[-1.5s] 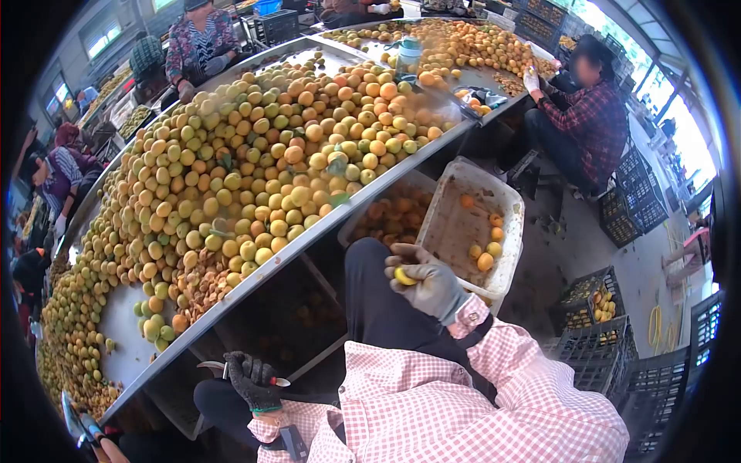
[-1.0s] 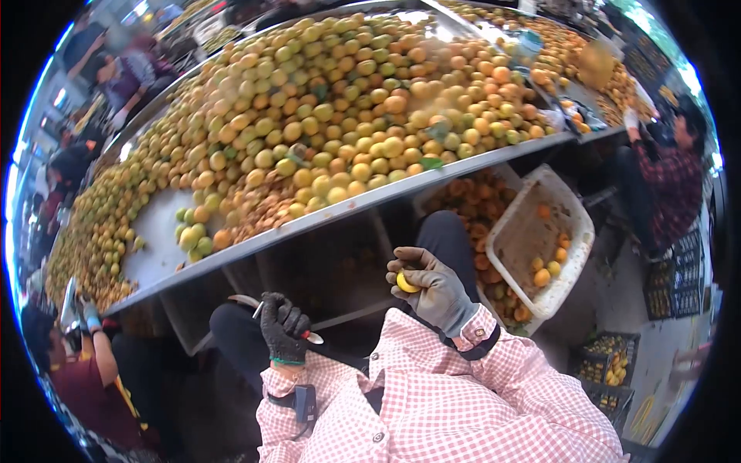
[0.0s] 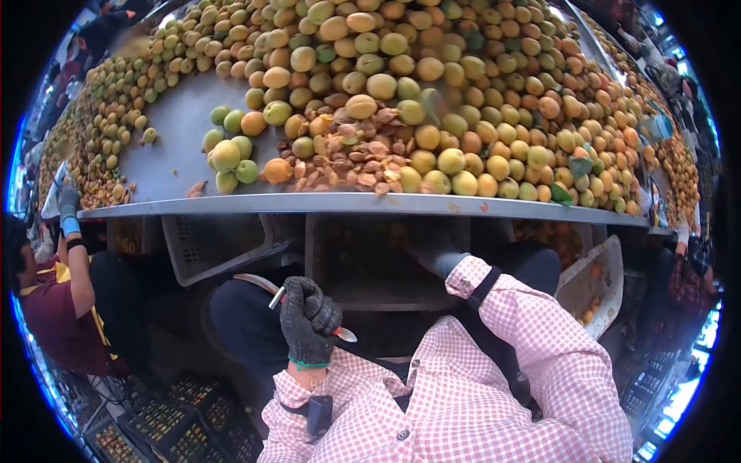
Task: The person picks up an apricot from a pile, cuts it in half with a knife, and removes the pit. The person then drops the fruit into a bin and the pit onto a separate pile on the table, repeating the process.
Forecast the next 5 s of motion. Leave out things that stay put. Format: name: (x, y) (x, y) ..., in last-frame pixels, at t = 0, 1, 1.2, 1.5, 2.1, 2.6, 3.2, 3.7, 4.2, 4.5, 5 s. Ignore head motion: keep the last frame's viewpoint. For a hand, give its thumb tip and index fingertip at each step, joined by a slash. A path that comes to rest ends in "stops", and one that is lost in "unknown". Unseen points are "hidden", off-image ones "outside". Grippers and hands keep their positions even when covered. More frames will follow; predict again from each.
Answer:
curved knife with red handle: (288, 301) (285, 303) (295, 293) (310, 294) (369, 288) (489, 289) (466, 344) (431, 329) (456, 338) (460, 349) (450, 365)
yellow-orange apricot: hidden hidden hidden hidden hidden (508, 300) (511, 357) (505, 336) (510, 344) (513, 349) (500, 385)
left hand: (290, 282)/(307, 288) (304, 299)/(317, 302) (311, 286)/(326, 293) (325, 282)/(335, 289) (389, 278)/(394, 285) (497, 303)/(487, 283) (471, 352)/(478, 328) (453, 342)/(442, 333) (476, 338)/(479, 320) (476, 362)/(466, 349) (463, 383)/(459, 356)
right hand: (412, 254)/(411, 246) (394, 306)/(396, 307) (395, 321)/(391, 317) (479, 179)/(474, 148) (528, 157)/(534, 141) (488, 313)/(492, 270) (483, 378)/(498, 338) (527, 327)/(502, 304) (474, 350)/(477, 326) (498, 368)/(498, 329) (470, 404)/(494, 377)

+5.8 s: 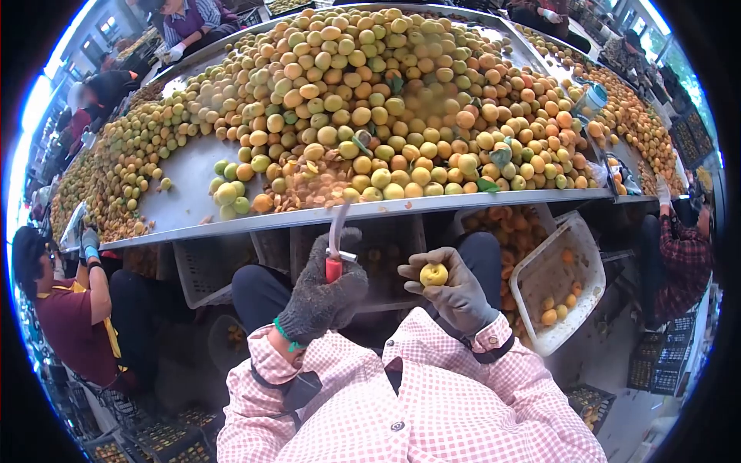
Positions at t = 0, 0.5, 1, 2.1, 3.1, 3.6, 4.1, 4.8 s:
curved knife with red handle: (333, 258) (369, 313) (365, 317) (362, 281) (380, 297) (378, 291) (370, 306) (375, 275)
yellow-orange apricot: (433, 275) (419, 296) (409, 295) (425, 257) (417, 292) (409, 289) (415, 298) (399, 268)
left hand: (366, 282)/(361, 251) (381, 324)/(377, 302) (377, 324)/(373, 306) (367, 285)/(365, 274) (385, 309)/(381, 288) (380, 305)/(375, 287) (375, 309)/(374, 289) (378, 285)/(374, 264)
right hand: (424, 291)/(424, 256) (398, 322)/(406, 281) (388, 321)/(398, 283) (415, 269)/(406, 235) (404, 309)/(411, 261) (389, 308)/(393, 269) (390, 320)/(398, 285) (388, 282)/(388, 247)

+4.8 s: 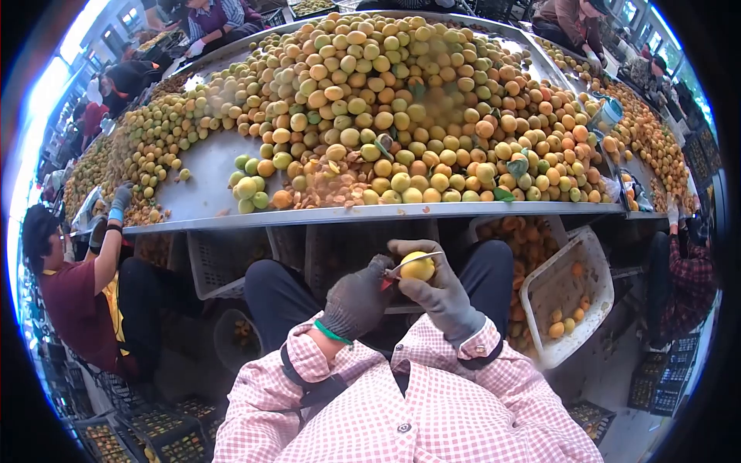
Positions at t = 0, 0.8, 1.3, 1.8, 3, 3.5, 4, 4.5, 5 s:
curved knife with red handle: (391, 274) (389, 282) (393, 279) (371, 267) (257, 253) (259, 256) (261, 259) (263, 262) (339, 279)
yellow-orange apricot: (417, 267) (430, 272) (417, 269) (415, 251) hidden hidden hidden (366, 280) (383, 277)
left hand: (394, 284)/(392, 263) (386, 286)/(383, 275) (388, 286)/(385, 273) (394, 279)/(385, 269) (272, 254)/(273, 255) unknown
right hand: (406, 280)/(407, 246) (411, 286)/(421, 251) (414, 274)/(412, 245) (412, 244)/(410, 236) (363, 260)/(358, 248) (326, 235)/(323, 233) (334, 232)/(326, 235) (357, 264)/(354, 268) (384, 274)/(377, 263)

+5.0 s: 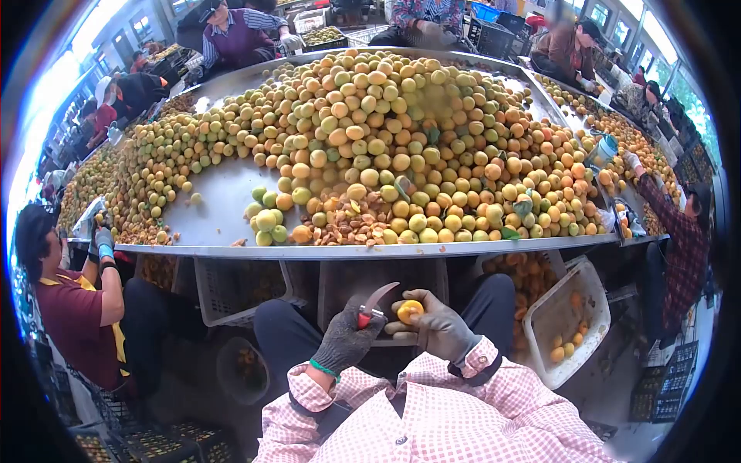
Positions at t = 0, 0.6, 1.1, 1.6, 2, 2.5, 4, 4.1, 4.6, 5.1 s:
curved knife with red handle: (367, 314) (366, 301) (355, 294) (351, 308) (356, 313) (386, 306) (340, 272) (331, 277) (314, 297) (350, 287)
yellow-orange apricot: (410, 311) (404, 376) (422, 343) (414, 349) (413, 355) (414, 356) (396, 294) (396, 285) hidden hidden
yellow-green apricot: (418, 222) (418, 222) (418, 222) (418, 222) (418, 222) (418, 222) (418, 222) (418, 222) (413, 247) (405, 280)
left hand: (380, 321)/(371, 310) (376, 305)/(382, 318) (371, 285)/(387, 302) (374, 305)/(385, 320) (382, 319)/(391, 330) (412, 316)/(412, 318) (357, 262)/(366, 278) (348, 266)/(356, 280) (329, 286)/(335, 299) (363, 282)/(356, 285)
right hand: (411, 309)/(403, 299) (396, 364)/(379, 368) (413, 350)/(405, 337) (411, 356)/(398, 340) (416, 355)/(399, 345) (412, 358)/(401, 350) (397, 286)/(387, 284) (395, 287)/(387, 284) (401, 226)/(403, 206) (405, 268)/(397, 261)

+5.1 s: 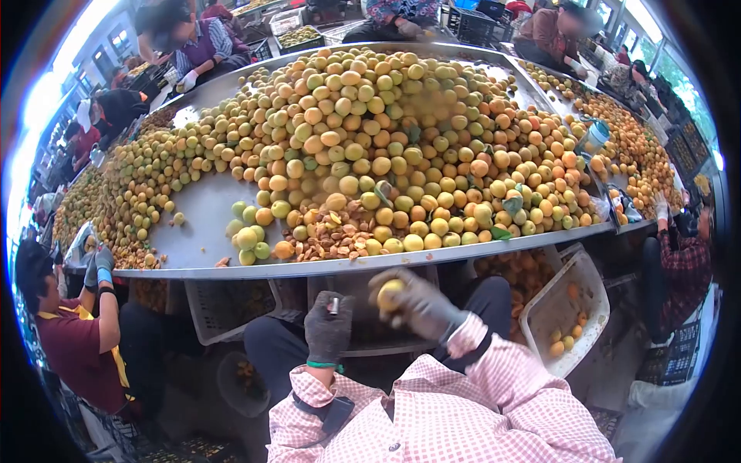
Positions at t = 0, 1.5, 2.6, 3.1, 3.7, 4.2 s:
curved knife with red handle: (333, 306) (393, 360) (388, 332) (397, 359) (401, 338) (400, 347)
yellow-green apricot: (390, 295) (414, 359) (439, 326) (439, 344) (431, 327) (437, 340)
left hand: (347, 300)/(340, 303) (400, 373)/(394, 353) (407, 349)/(398, 317) (397, 368)/(401, 345) (397, 345)/(400, 329) (415, 352)/(414, 335)
right hand: (387, 287)/(380, 278) (402, 380)/(402, 354) (432, 336)/(430, 313) (428, 366)/(430, 332) (415, 342)/(420, 314) (415, 365)/(415, 341)

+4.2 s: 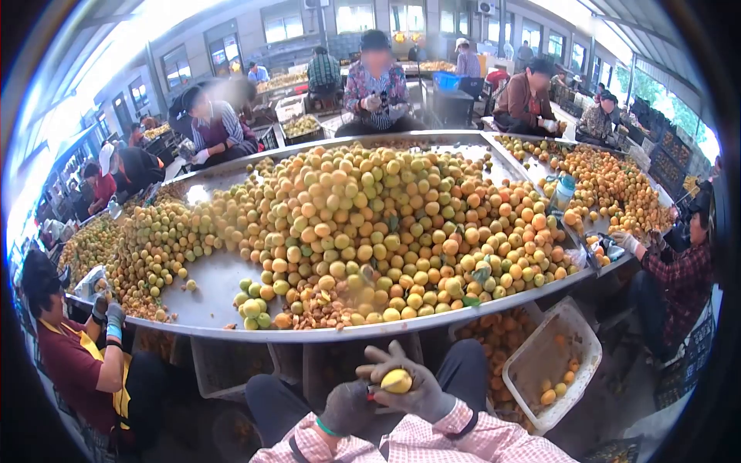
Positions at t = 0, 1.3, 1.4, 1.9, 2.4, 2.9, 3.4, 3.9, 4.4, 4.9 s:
curved knife with red handle: (372, 392) (374, 397) (374, 401) (375, 401) (378, 383) (350, 378) (383, 391) (385, 393) (388, 398) (389, 388)
yellow-green apricot: (396, 381) (405, 381) (404, 385) (396, 391) (399, 368) (412, 362) (403, 389) (399, 398) (402, 391) (404, 389)
left hand: (384, 397)/(383, 383) (380, 403)/(377, 390) (378, 406)/(377, 390) (376, 407)/(380, 384) (383, 393)/(379, 377) (370, 388)/(368, 379) (396, 404)/(388, 374) (400, 412)/(391, 366) (407, 401)/(403, 373) (405, 396)/(402, 368)
right hand: (376, 398)/(374, 378) (400, 392)/(394, 369) (397, 397)/(393, 374) (392, 405)/(382, 382) (395, 380)/(387, 356) (416, 359)/(406, 349) (409, 367)/(391, 378) (396, 384)/(388, 378) (396, 375)/(398, 381) (399, 389)/(394, 377)

